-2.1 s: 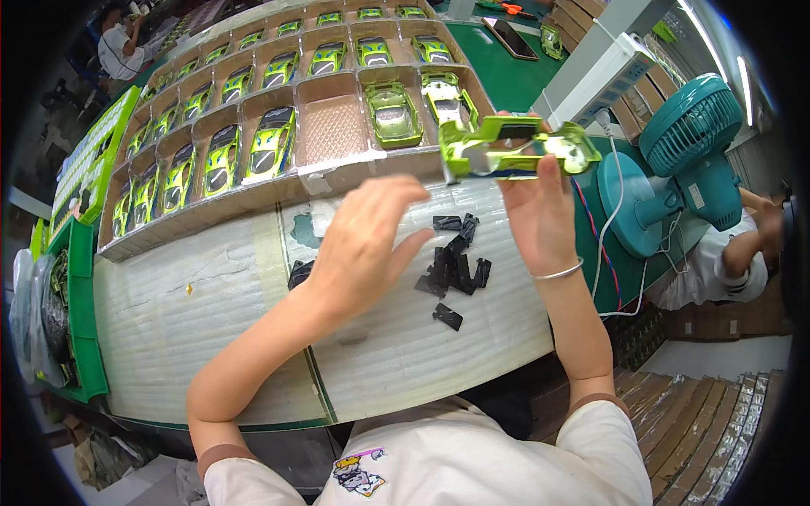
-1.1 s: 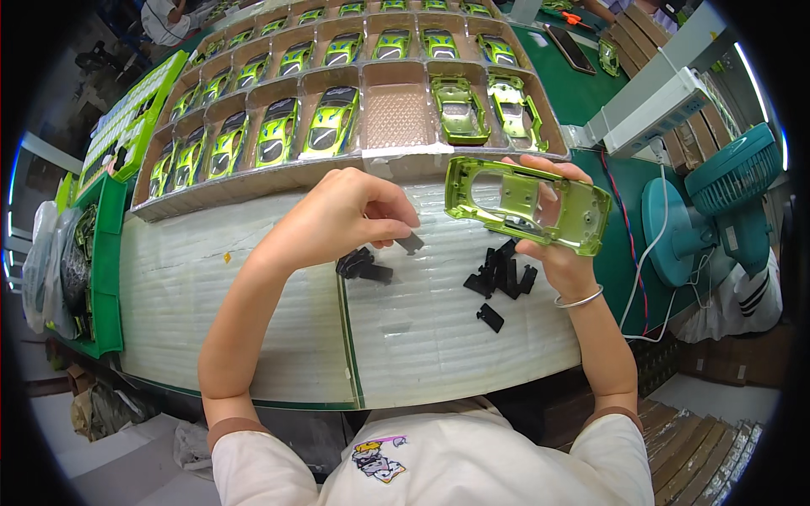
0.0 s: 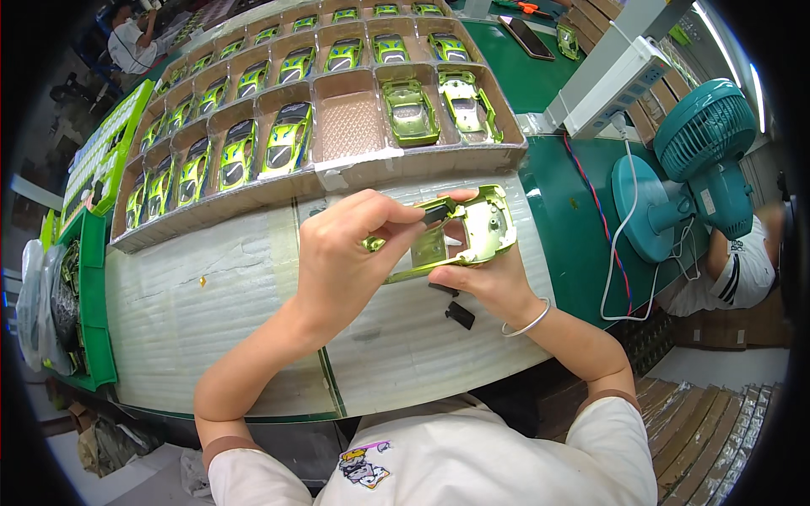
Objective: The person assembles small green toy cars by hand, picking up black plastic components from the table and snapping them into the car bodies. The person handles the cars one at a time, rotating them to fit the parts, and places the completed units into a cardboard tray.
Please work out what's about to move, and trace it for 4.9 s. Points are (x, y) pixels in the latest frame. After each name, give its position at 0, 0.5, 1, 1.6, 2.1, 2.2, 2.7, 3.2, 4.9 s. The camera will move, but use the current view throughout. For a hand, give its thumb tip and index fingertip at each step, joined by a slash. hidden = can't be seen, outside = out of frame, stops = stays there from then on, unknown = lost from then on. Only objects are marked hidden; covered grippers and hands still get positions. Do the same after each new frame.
green toy car body with black hood: (440, 234) (447, 229) (429, 259) (385, 267) (391, 259) (390, 261) (391, 253) (404, 237) (344, 121)
green toy car body with black hood: (287, 138) (287, 138) (287, 138) (287, 138) (287, 138) (287, 138) (287, 138) (287, 138) (463, 253)
small black plastic panel: (435, 214) (347, 238) (266, 263) stops
left hand: (412, 227)/(412, 213) (356, 236)/(361, 198) (415, 240)/(413, 225) (411, 271)/(395, 219) (387, 229)/(386, 209) (384, 232)/(382, 209) (404, 236)/(397, 198) (418, 307)/(421, 180) (411, 204)/(473, 227)
right hand: (423, 279)/(444, 194) (430, 288)/(451, 190) (409, 312)/(427, 211) (412, 305)/(450, 216) (410, 314)/(466, 219) (412, 315)/(461, 215) (422, 306)/(485, 203) (432, 297)/(498, 181) (495, 316)/(455, 167)

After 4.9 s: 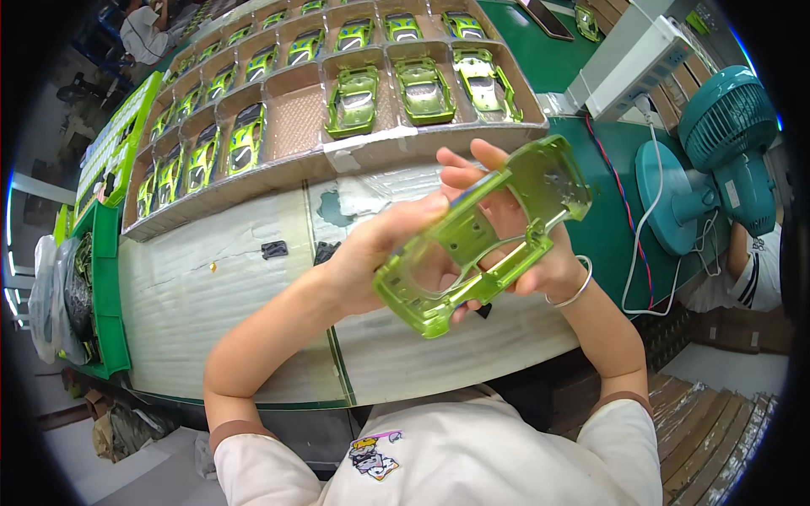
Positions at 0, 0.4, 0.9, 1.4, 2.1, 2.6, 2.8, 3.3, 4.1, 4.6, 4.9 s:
green toy car body with black hood: (481, 238) (540, 168) (506, 232) (493, 243) (459, 230) (455, 233) (459, 233) (456, 235) (450, 249) (447, 245) (447, 242)
small black plastic panel: hidden (466, 273) (474, 272) (476, 276) (447, 209) (450, 213) (452, 213) (449, 218) (439, 223) stops
left hand: (425, 183)/(492, 210) (452, 281)/(454, 270) (432, 277)/(432, 265) (432, 288)/(435, 267) (421, 227)/(424, 217) (426, 219)/(418, 210) (430, 217)/(417, 213) (431, 222)/(420, 220) (440, 226)/(433, 222) (432, 232)/(421, 214) (437, 235)/(420, 216)
right hand: (513, 308)/(472, 145) (550, 224)/(547, 95) (479, 295)/(528, 199) (463, 314)/(501, 189) (439, 259)/(449, 207) (432, 281)/(459, 201) (431, 283)/(457, 203) (426, 282)/(452, 213) (414, 299)/(435, 225) (424, 283)/(431, 231) (423, 283)/(430, 232)

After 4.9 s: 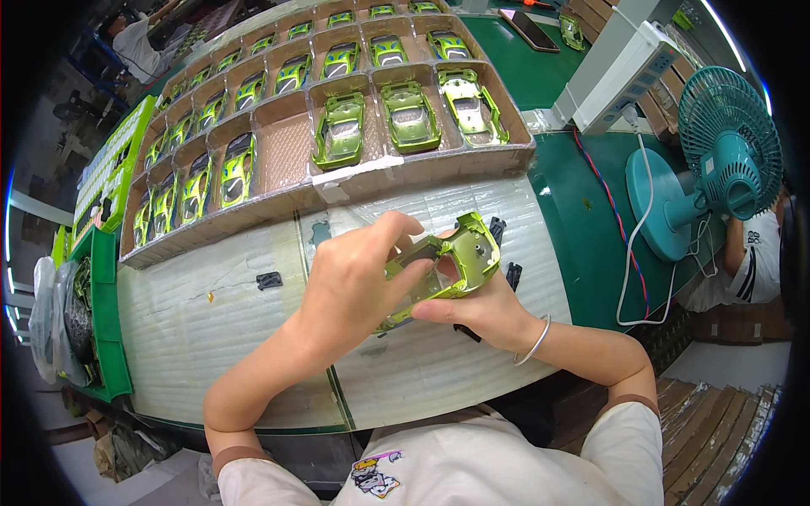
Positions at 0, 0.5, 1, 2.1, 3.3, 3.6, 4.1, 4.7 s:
green toy car body with black hood: (434, 272) (439, 262) (436, 269) (377, 271) (377, 296) (377, 291) (384, 285) (400, 313)
left hand: (424, 265)/(406, 247) (422, 263)/(410, 249) (418, 257)/(410, 243) (413, 248)/(385, 224) (422, 270)/(414, 245) (413, 262)/(407, 239) (411, 259)/(418, 213) (433, 295)/(429, 265)
right hand: (410, 314)/(417, 263) (422, 298)/(418, 251) (418, 316)/(427, 237) (416, 311)/(433, 216) (429, 328)/(439, 252) (425, 328)/(436, 247) (477, 388)/(446, 242) (435, 299)/(448, 273)

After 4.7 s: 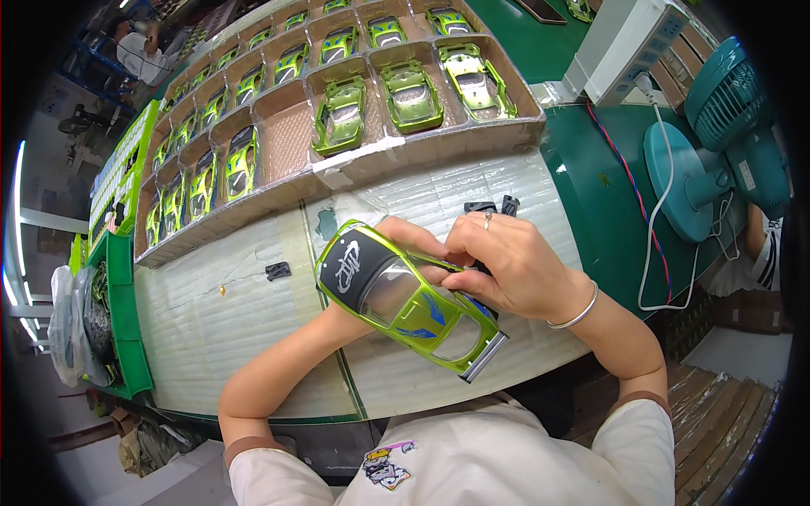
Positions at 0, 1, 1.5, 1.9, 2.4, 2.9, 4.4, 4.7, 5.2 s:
green toy car body with black hood: (408, 300) (393, 302) (403, 314) (397, 310) (395, 315) (400, 257) (481, 289) stops
small black plastic panel: hidden hidden hidden hidden hidden hidden (447, 261) (449, 252) (454, 235)
left hand: (442, 280)/(437, 248) (428, 262)/(430, 243) (443, 281)/(435, 262) (442, 283)/(429, 262) (445, 285)/(431, 267) (432, 224)/(418, 214) (432, 265)/(424, 242) (429, 270)/(417, 250) (431, 264)/(420, 244)
right hand: (444, 283)/(457, 256) (435, 277)/(451, 260) (436, 284)/(468, 277) (432, 300)/(451, 268) (435, 296)/(453, 275) (444, 294)/(451, 189) (518, 361)/(427, 226) (506, 367)/(425, 237) (522, 368)/(427, 233)

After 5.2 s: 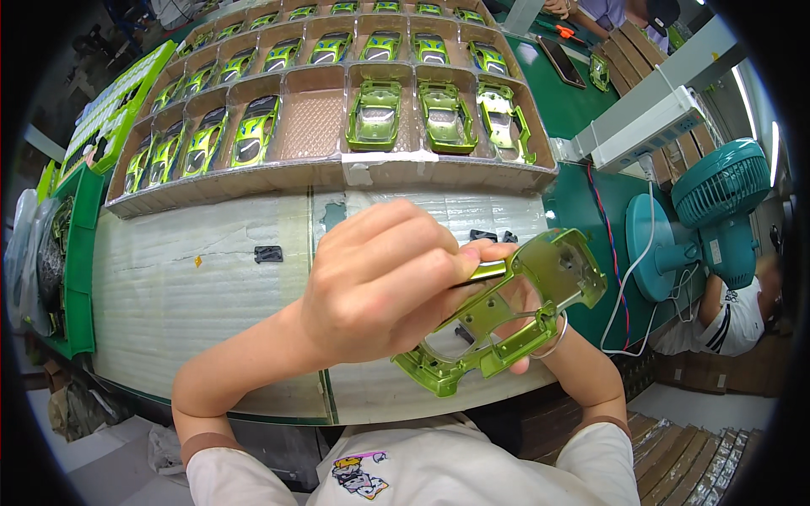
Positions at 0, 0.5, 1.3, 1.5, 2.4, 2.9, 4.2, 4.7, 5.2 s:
green toy car body with black hood: (499, 312) (518, 286) (553, 186) (546, 193) (473, 281) (503, 245) (487, 274) (483, 287) (478, 293)
small black plastic panel: (489, 256) (499, 241) (544, 165) (552, 166) hidden hidden hidden hidden hidden
small black plastic panel: hidden hidden hidden (357, 284) (478, 304) (406, 288) (486, 300) (481, 315) (478, 324)
left hand: (457, 278)/(464, 257) (478, 316)/(479, 209) (405, 279)/(411, 272) (362, 243)/(366, 230) (449, 309)/(467, 289) (394, 302)/(409, 285) (446, 296)/(476, 277) (432, 314)/(463, 298) (431, 326)/(460, 317)
right hand: (520, 382)/(451, 250) (542, 365)/(490, 211) (558, 204)/(552, 164) (530, 223)/(548, 166) (463, 308)/(493, 264) (466, 268)/(527, 202) (464, 299)/(510, 261) (468, 306)/(503, 269) (462, 308)/(493, 268)

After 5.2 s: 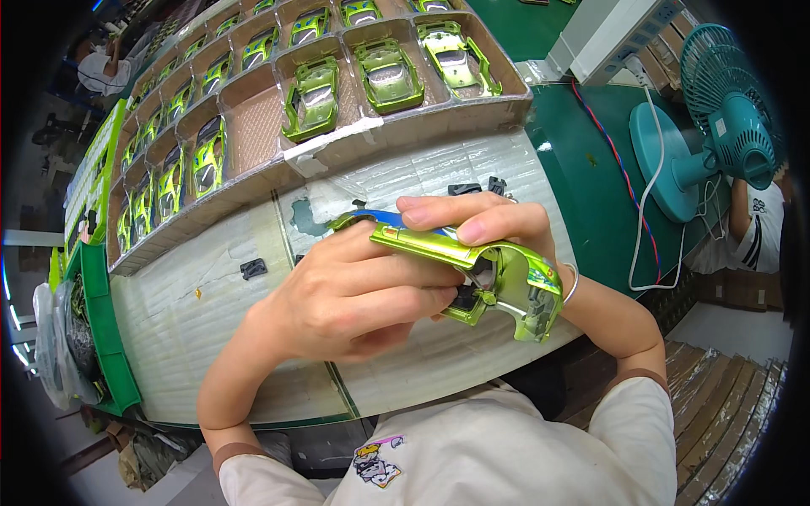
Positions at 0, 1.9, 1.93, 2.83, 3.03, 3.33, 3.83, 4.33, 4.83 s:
green toy car body with black hood: (453, 263) (494, 274) (494, 274) (493, 277) (492, 277) (490, 281) (476, 252) (439, 209) (445, 207)
left hand: (414, 308)/(440, 295) (472, 338)/(453, 245) (471, 338)/(453, 246) (473, 342)/(457, 255) (472, 345)/(451, 255) (471, 343)/(455, 257) (463, 325)/(432, 230) (443, 293)/(387, 195) (450, 294)/(391, 197)
right hand: (439, 284)/(454, 235) (454, 277)/(482, 226) (451, 279)/(481, 228) (449, 288)/(473, 239) (466, 282)/(483, 238) (477, 280)/(485, 247) (466, 236)/(452, 205) (484, 277)/(462, 228) (462, 280)/(463, 243)

